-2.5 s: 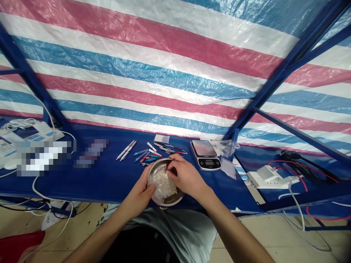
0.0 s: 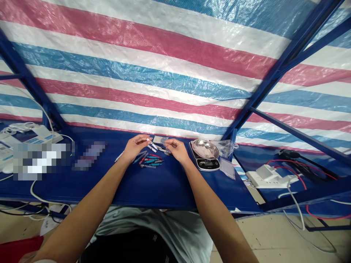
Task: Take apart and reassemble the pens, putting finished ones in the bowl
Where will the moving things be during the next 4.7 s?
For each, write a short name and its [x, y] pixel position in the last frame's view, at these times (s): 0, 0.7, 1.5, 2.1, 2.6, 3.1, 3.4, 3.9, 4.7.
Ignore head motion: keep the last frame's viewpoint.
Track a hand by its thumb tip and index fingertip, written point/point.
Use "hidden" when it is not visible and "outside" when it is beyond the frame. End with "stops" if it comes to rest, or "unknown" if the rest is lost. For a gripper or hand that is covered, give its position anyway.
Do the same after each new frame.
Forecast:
white pen: [148, 140] [153, 142] [159, 149] [154, 145] [154, 145] [149, 140] [147, 141] [146, 142] [148, 145]
left hand: [152, 142]/[150, 137] [155, 145]/[155, 141] [162, 150]/[166, 149] [160, 145]/[159, 143] [159, 145]/[162, 141] [153, 140]/[154, 138] [152, 140]/[152, 138] [152, 142]/[154, 140] [154, 145]/[157, 144]

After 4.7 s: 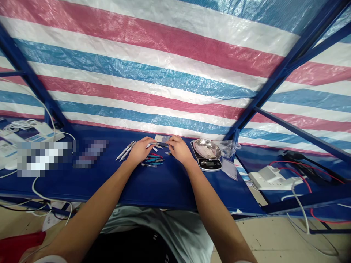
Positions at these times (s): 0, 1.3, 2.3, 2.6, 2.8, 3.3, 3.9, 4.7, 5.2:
white pen: [150, 144] [146, 138] [151, 144] [152, 145] [153, 145] [154, 145] [155, 146] [158, 147] [158, 146]
left hand: [155, 144]/[158, 143] [150, 137]/[153, 138] [152, 147]/[158, 137] [155, 146]/[159, 144] [156, 146]/[159, 144] stops
right hand: [169, 145]/[164, 144] [162, 144]/[161, 141] [161, 146]/[159, 144] [164, 145]/[163, 143] [164, 144]/[164, 142] [163, 144]/[164, 142] [162, 146]/[163, 143] stops

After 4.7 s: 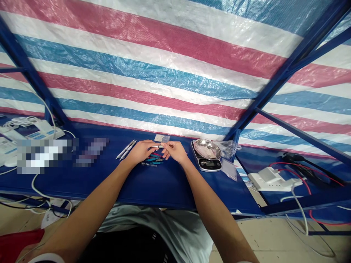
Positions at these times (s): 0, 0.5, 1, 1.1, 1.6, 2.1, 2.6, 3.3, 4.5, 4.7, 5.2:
white pen: [159, 147] [159, 145] [158, 147] [158, 147] [159, 148] [156, 140] [161, 139] [157, 139] [125, 148] [121, 150] [121, 150]
left hand: [158, 148]/[161, 147] [158, 147]/[160, 145] [158, 148]/[160, 146] [158, 148]/[160, 146] [159, 148]/[161, 148] [157, 143]/[154, 133] [148, 134]/[149, 125] [135, 128]/[141, 121] [140, 143]/[142, 141] [153, 147]/[158, 145] [147, 147]/[153, 143]
right hand: [161, 144]/[162, 148] [160, 146]/[162, 145] [161, 147]/[162, 148] [161, 145]/[162, 149] [162, 144]/[163, 146] [163, 142]/[164, 141] [166, 139]/[166, 138] [165, 141]/[165, 140] [171, 145]/[168, 144] [163, 148]/[161, 145] [165, 148]/[162, 147]

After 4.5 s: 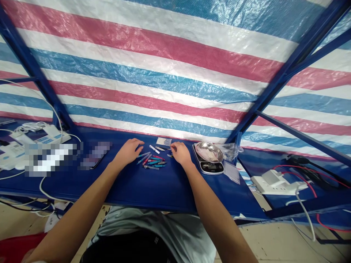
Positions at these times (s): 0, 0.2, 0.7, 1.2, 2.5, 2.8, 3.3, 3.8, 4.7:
white pen: [154, 149] [157, 150] [154, 148] [150, 140] [151, 140] [144, 133] [112, 125] [138, 127] [139, 137]
left hand: [143, 147]/[145, 144] [155, 150]/[160, 148] [149, 150]/[155, 146] [153, 143]/[152, 141] [152, 142]/[153, 138] [144, 137]/[145, 132] [114, 130]/[113, 125] [138, 136]/[137, 133] [144, 144]/[144, 141]
right hand: [173, 148]/[170, 147] [165, 151]/[163, 148] [167, 151]/[164, 150] [164, 149]/[163, 148] [165, 150]/[163, 148] [180, 138]/[183, 136] [186, 135]/[184, 134] [159, 156]/[159, 149] [163, 150]/[161, 145]

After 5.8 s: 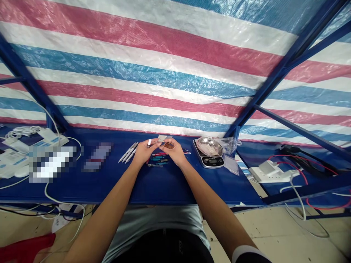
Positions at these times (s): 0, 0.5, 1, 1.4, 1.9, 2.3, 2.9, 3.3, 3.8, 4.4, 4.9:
white pen: [149, 143] [154, 147] [152, 145] [149, 143] [152, 144] [151, 141] [156, 148] [161, 147] [161, 149] [162, 148] [160, 144]
thin dark pen refill: [163, 142] [172, 142] [161, 143] [156, 135] [160, 143] [161, 138] [163, 147] hidden hidden hidden hidden
left hand: [160, 143]/[159, 140] [163, 149]/[163, 147] [161, 147]/[161, 144] [161, 144]/[160, 141] [161, 146]/[161, 143] [160, 144]/[158, 136] [157, 149]/[161, 143] [160, 150]/[165, 146] [160, 150]/[164, 147] [160, 150]/[164, 147] [144, 134]/[148, 127]
right hand: [162, 146]/[165, 141] [168, 142]/[164, 146] [162, 147]/[163, 139] [162, 146]/[162, 141] [161, 147]/[162, 139] [163, 147]/[163, 145] [168, 148]/[163, 146] [165, 149]/[165, 148] [165, 148]/[166, 148] [164, 148]/[164, 150] [167, 144]/[167, 144]

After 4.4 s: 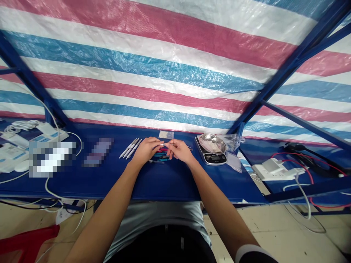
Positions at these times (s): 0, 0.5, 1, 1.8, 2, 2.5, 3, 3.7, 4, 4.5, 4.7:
white pen: [163, 145] [161, 140] [171, 141] [171, 139] [171, 140] [172, 138] [172, 139] [149, 136] [127, 143] [127, 149] [127, 149]
left hand: [161, 146]/[165, 144] [145, 130]/[149, 123] [143, 129]/[150, 126] [157, 146]/[161, 134] [158, 147]/[163, 136] [159, 147]/[165, 137] [160, 147]/[166, 136] [149, 140]/[151, 136] [126, 143]/[126, 143] [150, 148]/[150, 148] [152, 149]/[152, 149]
right hand: [165, 145]/[166, 147] [169, 140]/[169, 140] [175, 136]/[177, 139] [178, 134]/[179, 138] [179, 134]/[181, 137] [180, 133]/[180, 137] [179, 134]/[180, 137] [174, 137]/[173, 136] [172, 137]/[171, 139] [168, 149]/[165, 148] [168, 150]/[164, 150]

